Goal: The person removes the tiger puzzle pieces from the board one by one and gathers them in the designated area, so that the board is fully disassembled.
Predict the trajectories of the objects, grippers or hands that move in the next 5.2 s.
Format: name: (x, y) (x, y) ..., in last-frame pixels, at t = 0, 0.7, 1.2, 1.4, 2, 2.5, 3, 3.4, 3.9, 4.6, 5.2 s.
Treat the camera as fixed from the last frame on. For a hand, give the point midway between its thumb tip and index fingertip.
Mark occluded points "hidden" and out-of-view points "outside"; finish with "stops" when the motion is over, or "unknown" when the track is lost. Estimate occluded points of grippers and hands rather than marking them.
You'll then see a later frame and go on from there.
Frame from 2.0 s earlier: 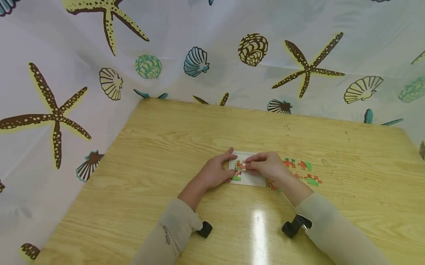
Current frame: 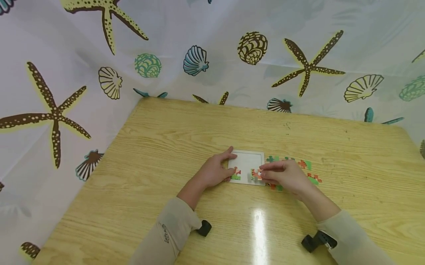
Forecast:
orange tiger puzzle piece: (256, 174) (268, 175) (276, 179) (278, 180) (286, 181) (289, 183) (293, 186) (293, 186) (292, 186) hidden hidden
right hand: (245, 167) (254, 168) (261, 171) (263, 171) (270, 175) (273, 175) (276, 177) (275, 179) (273, 172) (260, 171) (242, 171)

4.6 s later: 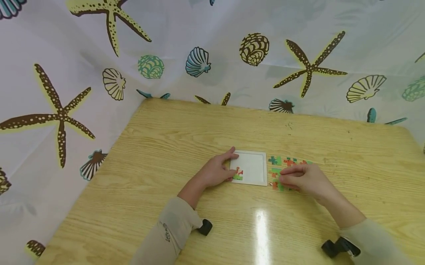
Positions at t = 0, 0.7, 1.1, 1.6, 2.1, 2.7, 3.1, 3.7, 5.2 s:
green and orange corner puzzle piece: (238, 174) (238, 174) (238, 174) (238, 174) (239, 174) (241, 173) (243, 173) (265, 175) (301, 183)
right hand: (262, 171) (244, 171) (236, 170) (230, 168) (229, 166) (230, 168) (233, 165) (251, 169) (285, 176)

